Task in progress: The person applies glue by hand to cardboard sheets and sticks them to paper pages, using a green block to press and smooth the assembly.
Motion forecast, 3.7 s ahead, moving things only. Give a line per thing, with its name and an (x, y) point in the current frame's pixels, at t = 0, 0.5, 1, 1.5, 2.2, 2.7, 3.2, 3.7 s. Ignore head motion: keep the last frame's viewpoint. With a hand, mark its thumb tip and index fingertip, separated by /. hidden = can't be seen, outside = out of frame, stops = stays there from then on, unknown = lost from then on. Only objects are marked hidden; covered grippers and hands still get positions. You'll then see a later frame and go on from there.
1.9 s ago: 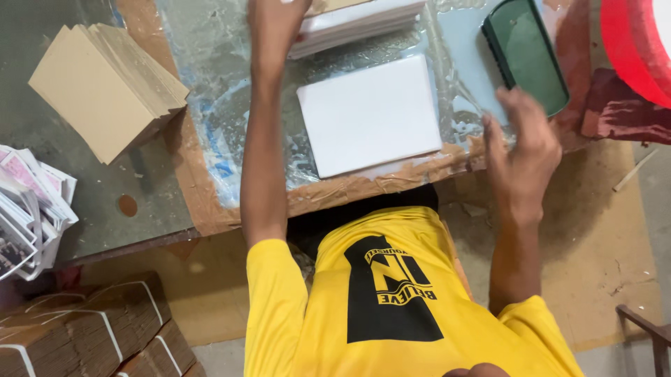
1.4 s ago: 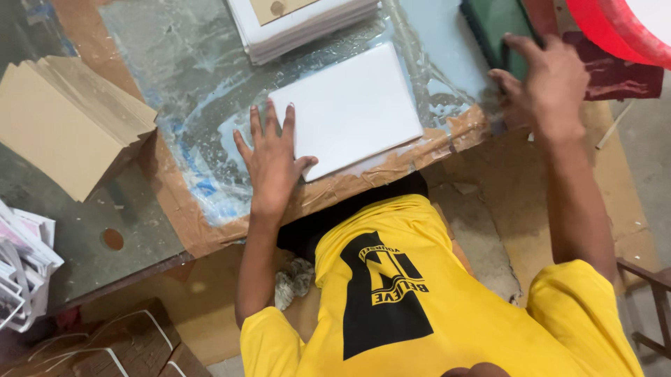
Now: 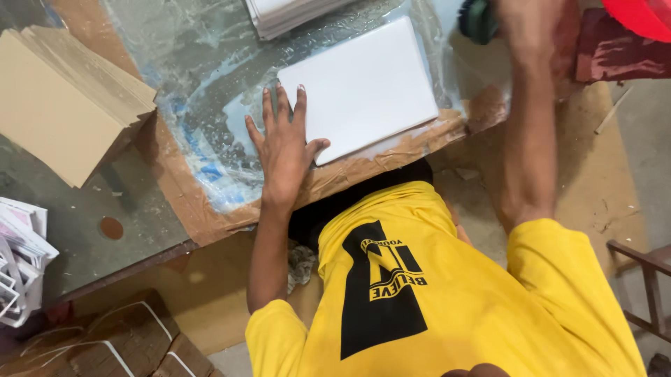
green block brush: (482, 16) (326, 89) (382, 82) (468, 29) (491, 39) stops
brown cardboard sheet: (50, 108) (50, 108) (50, 108) (50, 108) (196, 83) (350, 98) (351, 99) (345, 105)
white paper sheet: (359, 90) (359, 90) (359, 90) (359, 90) (359, 90) (359, 90) (359, 90) (347, 103)
left hand: (328, 146)/(298, 87) (320, 150)/(288, 88) (435, 145)/(444, 117) (237, 151)/(206, 127) (195, 124)/(188, 99) (330, 156)/(340, 127) (329, 155)/(341, 128) (302, 107)/(265, 78)
right hand: outside (336, 126)/(334, 64) (359, 118)/(378, 40) (434, 41)/(457, 13) (417, 110)/(406, 84) (412, 110)/(396, 81) (405, 106)/(391, 81) (367, 103)/(357, 78)

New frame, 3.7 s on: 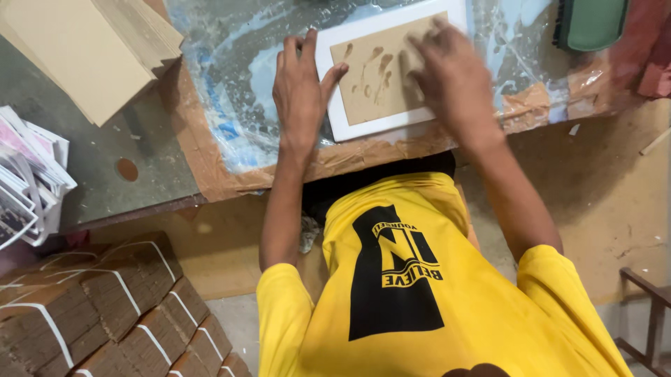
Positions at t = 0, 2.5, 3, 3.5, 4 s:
green block brush: (592, 19) outside (378, 39) (375, 53) outside
brown cardboard sheet: (75, 52) (75, 52) (75, 52) (75, 52) (81, 90)
white paper sheet: (392, 67) outside stops
left hand: (343, 67)/(308, 29) outside (344, 98)/(329, 28) (479, 114)/(491, 84) (177, 48)/(96, 41)
right hand: (414, 70)/(409, 40) outside (380, 73)/outside (354, 78)/outside outside

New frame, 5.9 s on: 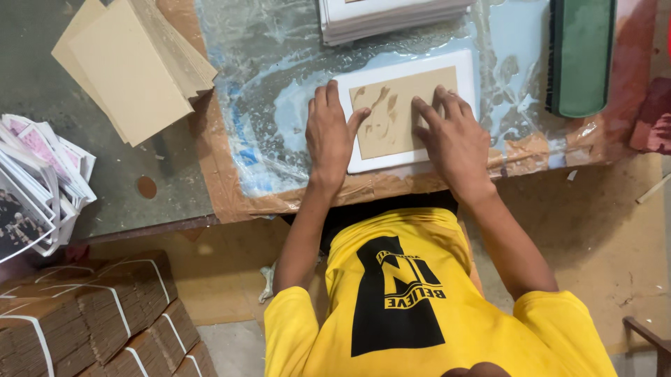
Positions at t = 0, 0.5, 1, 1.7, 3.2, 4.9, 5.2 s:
green block brush: (581, 52) (581, 52) (581, 52) (581, 52) (581, 52) (581, 52) (571, 40)
brown cardboard sheet: (404, 112) (404, 113) (404, 115) (406, 110) (408, 115) outside hidden
white paper sheet: (405, 111) (405, 112) (404, 113) (407, 108) (407, 111) (396, 8) (396, 8)
left hand: (368, 112)/(335, 81) (365, 114)/(333, 83) (363, 113)/(335, 99) (366, 150)/(346, 121) (372, 172)/(356, 159) outside (350, 147)/(335, 76)
right hand: (417, 132)/(415, 100) (416, 132)/(416, 101) (417, 133)/(416, 102) (417, 130)/(417, 98) (421, 131)/(426, 100) (533, 138)/(547, 108) (541, 72)/(590, 44)

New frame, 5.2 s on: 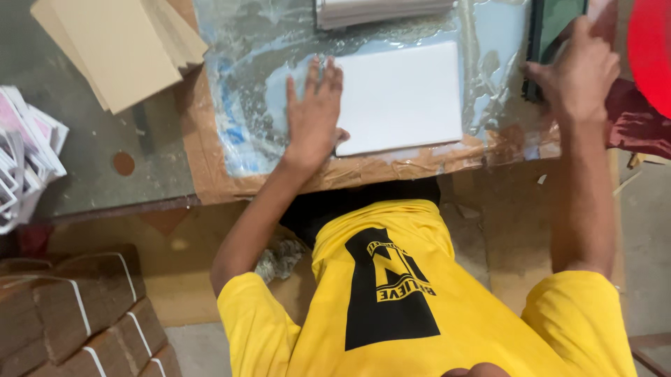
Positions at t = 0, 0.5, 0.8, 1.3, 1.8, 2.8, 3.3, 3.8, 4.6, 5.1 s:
green block brush: (554, 37) (467, 79) (414, 83) (528, 52) (562, 60) stops
brown cardboard sheet: (117, 44) (117, 44) (117, 44) (117, 44) (121, 58) (128, 54) (152, 52) (130, 39) (410, 105) (410, 93)
left hand: (345, 133)/(333, 59) (325, 136)/(327, 84) (459, 165)/(467, 136) (215, 107)/(222, 73) (175, 77)/(138, 90) (181, 58)/(133, 43) (167, 64)/(148, 51) (176, 71)/(140, 63) (369, 140)/(379, 131) (366, 136)/(376, 128)
right hand: (525, 67)/(569, 43) (438, 115)/(466, 57) (384, 99)/(416, 83) (507, 78)/(542, 32) (462, 108)/(473, 76) (454, 117)/(460, 90) (457, 124)/(461, 92) (462, 128)/(465, 96) (463, 115)/(455, 121) (448, 123)/(451, 94)

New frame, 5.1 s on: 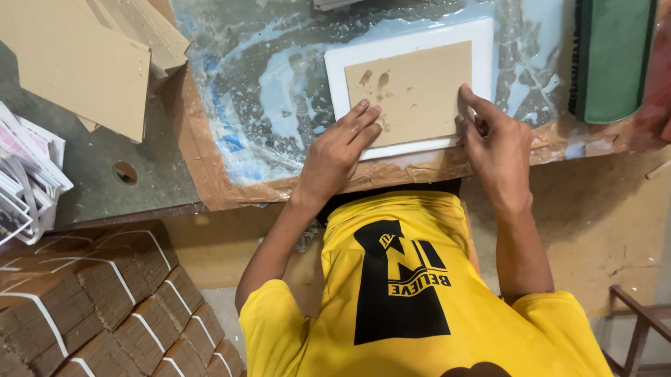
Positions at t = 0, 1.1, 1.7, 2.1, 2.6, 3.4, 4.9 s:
left hand: (362, 134)/(374, 125) (359, 89)/(326, 54) (354, 84)/(327, 53) (356, 84)/(330, 48) (355, 78)/(330, 56) (350, 148)/(361, 121) (341, 122)/(341, 121)
right hand: (460, 119)/(466, 84) (423, 118)/(427, 83) (419, 114)/(425, 77) (422, 112)/(426, 78) (418, 113)/(422, 77) stops

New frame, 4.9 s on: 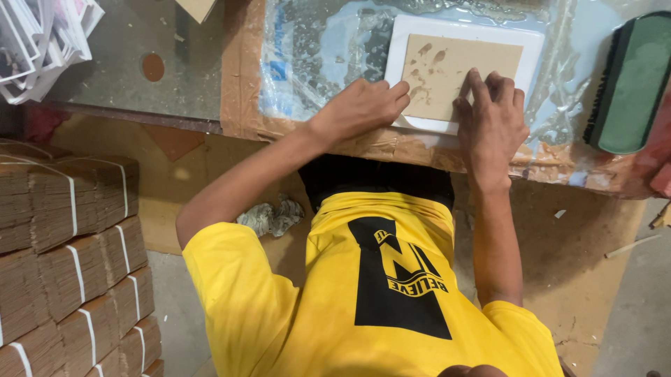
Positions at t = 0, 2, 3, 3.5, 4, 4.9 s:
green block brush: (631, 84) (631, 84) hidden hidden hidden (630, 99)
brown cardboard sheet: (197, 7) (197, 7) hidden hidden hidden (459, 107)
white paper sheet: (461, 78) outside hidden hidden hidden hidden
left hand: (386, 101)/(386, 100) outside (530, 164)/(548, 128) unknown
right hand: (459, 104)/(472, 72) (600, 101)/(658, 76) unknown

